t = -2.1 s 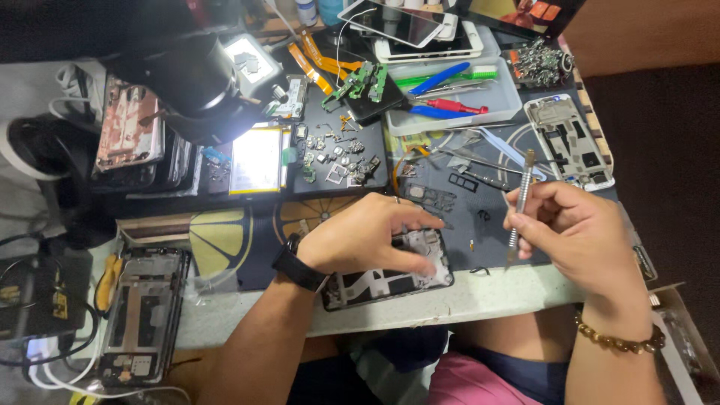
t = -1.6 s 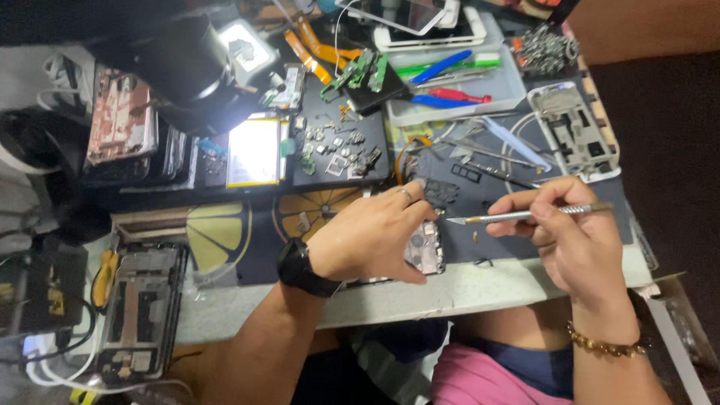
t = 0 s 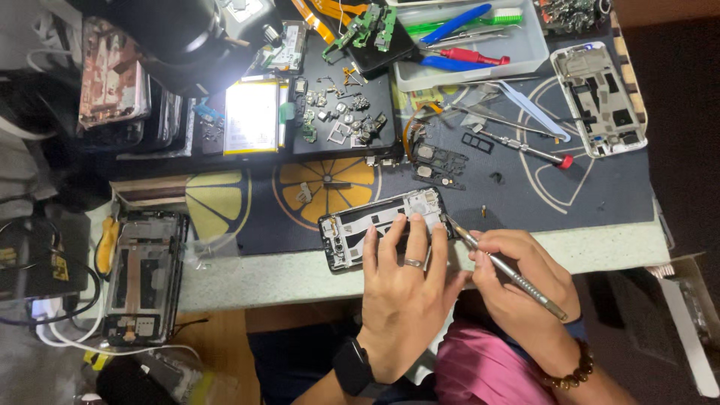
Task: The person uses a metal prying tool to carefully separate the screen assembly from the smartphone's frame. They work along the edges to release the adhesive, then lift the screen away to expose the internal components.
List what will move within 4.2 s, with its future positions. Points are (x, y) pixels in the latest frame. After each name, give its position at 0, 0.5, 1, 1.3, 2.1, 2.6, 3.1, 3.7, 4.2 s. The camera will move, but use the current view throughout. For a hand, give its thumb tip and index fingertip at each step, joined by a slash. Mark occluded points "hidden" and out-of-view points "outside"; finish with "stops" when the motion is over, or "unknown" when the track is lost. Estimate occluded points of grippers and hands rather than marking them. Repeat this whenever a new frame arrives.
metal craft knife: (506, 270) (492, 282) (470, 279) (513, 251) (522, 239) (525, 233) (528, 234) (525, 236) (458, 247)
left hand: (462, 272)/(439, 223) (454, 271)/(437, 226) (448, 273)/(437, 224) (460, 274)/(435, 228) (464, 273)/(438, 229) (448, 230)/(442, 206) (445, 230)/(443, 222) (431, 229)/(429, 226) (392, 218)/(386, 221)
right hand: (479, 250)/(485, 240) (468, 257)/(474, 247) (455, 263)/(459, 251) (482, 236)/(479, 227) (496, 231)/(492, 228) (499, 228)/(496, 223) (502, 227)/(499, 224) (500, 228)/(502, 216) (480, 245)/(468, 229)

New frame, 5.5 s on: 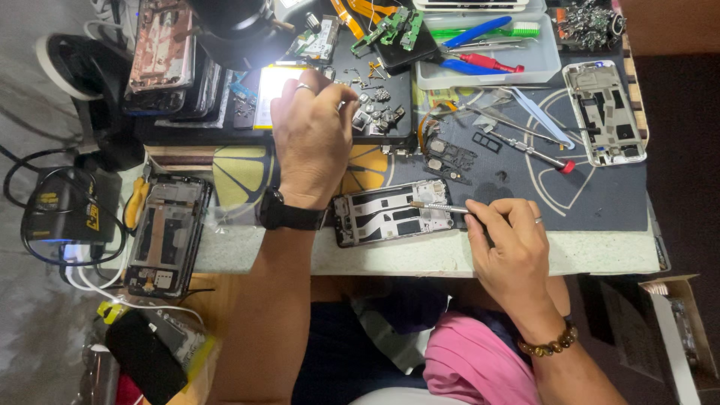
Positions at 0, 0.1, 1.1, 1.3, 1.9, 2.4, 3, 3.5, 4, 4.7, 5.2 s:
metal craft knife: (456, 209) (457, 209) (457, 209) (457, 209) (463, 196) (469, 199) (456, 211) stops
black-edged phone frame with silver plate: (394, 213) (394, 213) (394, 213) (394, 213) (388, 228) (408, 201) (482, 181) (629, 110) (613, 127) stops
left hand: (357, 101)/(352, 100) (364, 99)/(362, 100) (365, 107)/(361, 108) (413, 189)/(402, 176) (381, 260)/(369, 198) (414, 241)/(380, 187) (455, 228)/(443, 184) (458, 235)/(455, 200) (459, 229)/(457, 195) (472, 252)/(471, 236) (446, 262)/(444, 243)
right hand: (469, 220)/(469, 204) (469, 219)/(470, 204) (468, 218)/(470, 204) (471, 217)/(474, 207) (472, 210)/(481, 197) (470, 213)/(477, 196) (502, 206)/(517, 177) (650, 121)/(665, 99) outside (692, 337)/(701, 312) (681, 342)/(688, 327)

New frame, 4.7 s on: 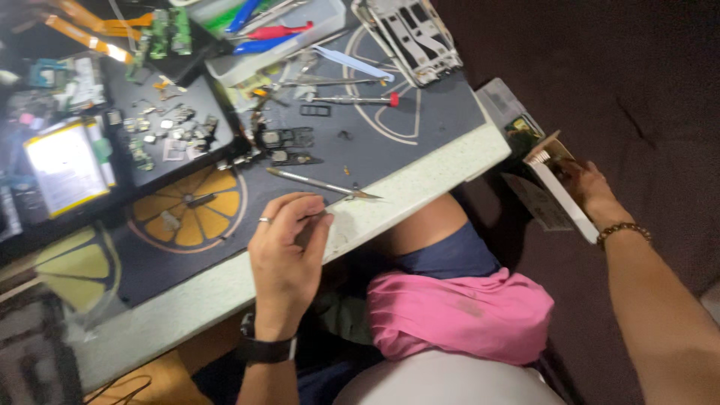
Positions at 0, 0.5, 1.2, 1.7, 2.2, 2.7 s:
silver phone back housing: hidden hidden (401, 155) (300, 184) (300, 176) (303, 173)
left hand: (330, 215)/(320, 201) (311, 238)/(298, 221) (291, 223)/(294, 203) (281, 219)/(274, 185) stops
right hand: (561, 181)/(559, 158) (556, 189)/(556, 175) (433, 178)/(398, 175) (345, 185)/(329, 162) (337, 193)/(336, 169) (337, 192)/(338, 169)

